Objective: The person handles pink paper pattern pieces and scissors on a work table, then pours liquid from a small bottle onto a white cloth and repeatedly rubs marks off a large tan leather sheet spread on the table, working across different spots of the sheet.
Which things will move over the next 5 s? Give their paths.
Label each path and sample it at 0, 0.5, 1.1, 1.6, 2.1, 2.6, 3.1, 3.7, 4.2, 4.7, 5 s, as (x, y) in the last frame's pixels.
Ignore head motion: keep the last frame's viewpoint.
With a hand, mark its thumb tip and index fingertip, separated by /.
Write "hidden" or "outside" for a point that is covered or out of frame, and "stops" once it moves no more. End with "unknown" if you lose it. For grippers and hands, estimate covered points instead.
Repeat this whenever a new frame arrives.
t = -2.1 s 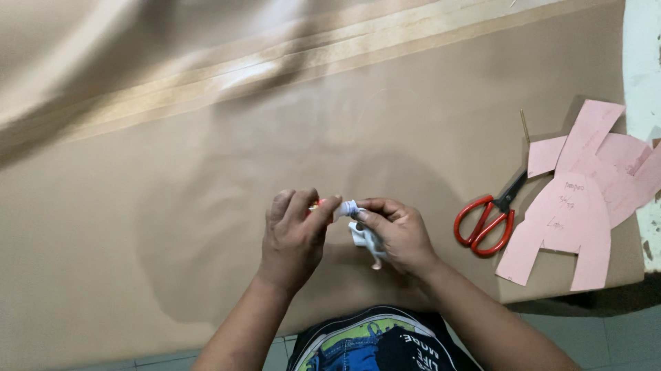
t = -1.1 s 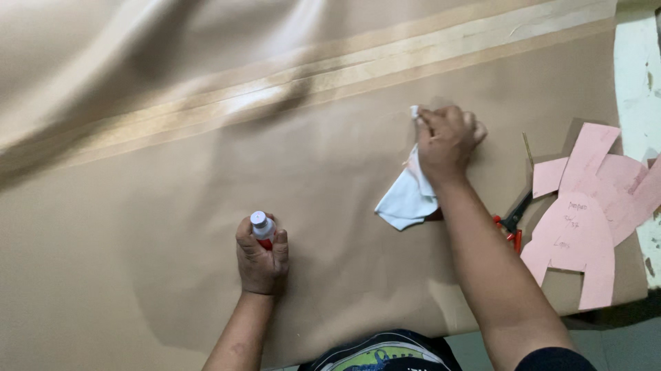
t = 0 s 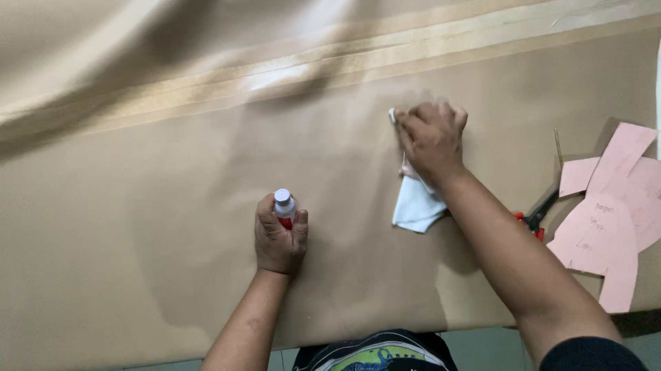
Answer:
small bottle with red label and white cap: (285, 210) (288, 205) (284, 187) (335, 234) (368, 257) (364, 258) (366, 262) (358, 264) (349, 259) stops
white cloth: (416, 200) (394, 225) (420, 323) (521, 321) (547, 229) (495, 213) (485, 213) (507, 228) (514, 232) (551, 217) (550, 216)
left hand: (303, 212)/(276, 195) (307, 207)/(279, 188) (306, 187)/(278, 164) (352, 233)/(334, 214) (381, 258)/(364, 240) (379, 263)/(362, 241) (381, 269)/(365, 248) (374, 268)/(355, 244) (368, 261)/(345, 236) stops
right hand: (384, 137)/(381, 128) (345, 147)/(340, 140) (422, 293)/(410, 286) (522, 286)/(520, 274) (450, 206)/(450, 199) (389, 204)/(389, 200) (381, 205)/(383, 201) (492, 191)/(491, 182) (500, 191)/(502, 186) (451, 186)/(455, 182) (454, 181)/(457, 178)

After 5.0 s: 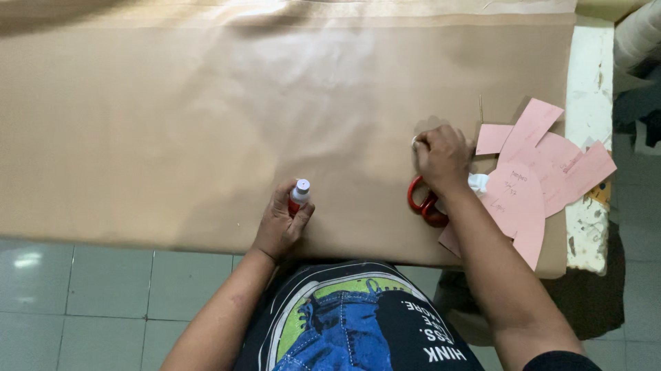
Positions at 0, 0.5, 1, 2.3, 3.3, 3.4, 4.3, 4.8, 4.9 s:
small bottle with red label and white cap: (299, 197) (299, 199) (301, 204) (315, 212) (268, 240) (256, 243) (20, 262) (11, 206) (6, 199)
white cloth: (477, 183) (458, 153) (466, 142) (411, 96) (295, 211) (280, 218) (161, 87) (99, 80) (48, 147)
left hand: (313, 204)/(299, 179) (311, 209)/(302, 184) (310, 216)/(303, 193) (321, 225)/(320, 201) (279, 256)/(273, 225) (268, 258)/(263, 228) (34, 269)/(28, 248) (24, 213)/(20, 193) (21, 207)/(10, 185)
right hand: (402, 143)/(405, 140) (401, 108)/(403, 108) (389, 114)/(392, 113) (341, 82)/(343, 78) (306, 181)/(297, 168) (288, 207)/(275, 188) (152, 117)/(170, 80) (110, 99)/(106, 74) (76, 132)/(62, 114)

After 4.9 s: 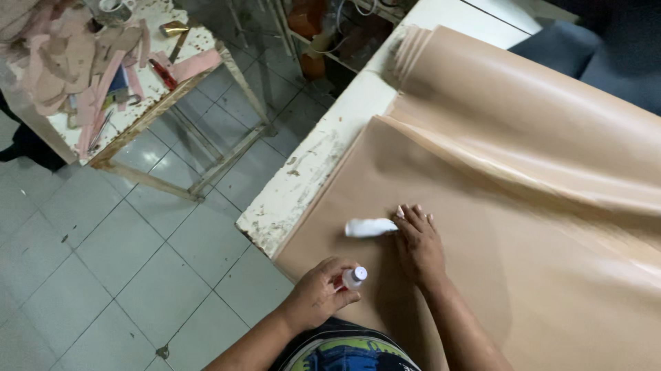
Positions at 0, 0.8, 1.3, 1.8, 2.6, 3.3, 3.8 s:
small bottle with red label and white cap: (349, 279) (215, 150) (163, 91) (161, 91) hidden hidden hidden
white cloth: (371, 227) (225, 143) (142, 81) (141, 80) hidden hidden hidden
left hand: (358, 297)/(356, 268) (226, 153)/(219, 141) (179, 89)/(155, 78) (182, 97)/(149, 72) (324, 243)/(333, 215) (429, 280)/(436, 244) outside
right hand: (402, 231)/(401, 211) (319, 214)/(329, 201) (340, 254)/(355, 235) (326, 254)/(340, 231) outside outside outside

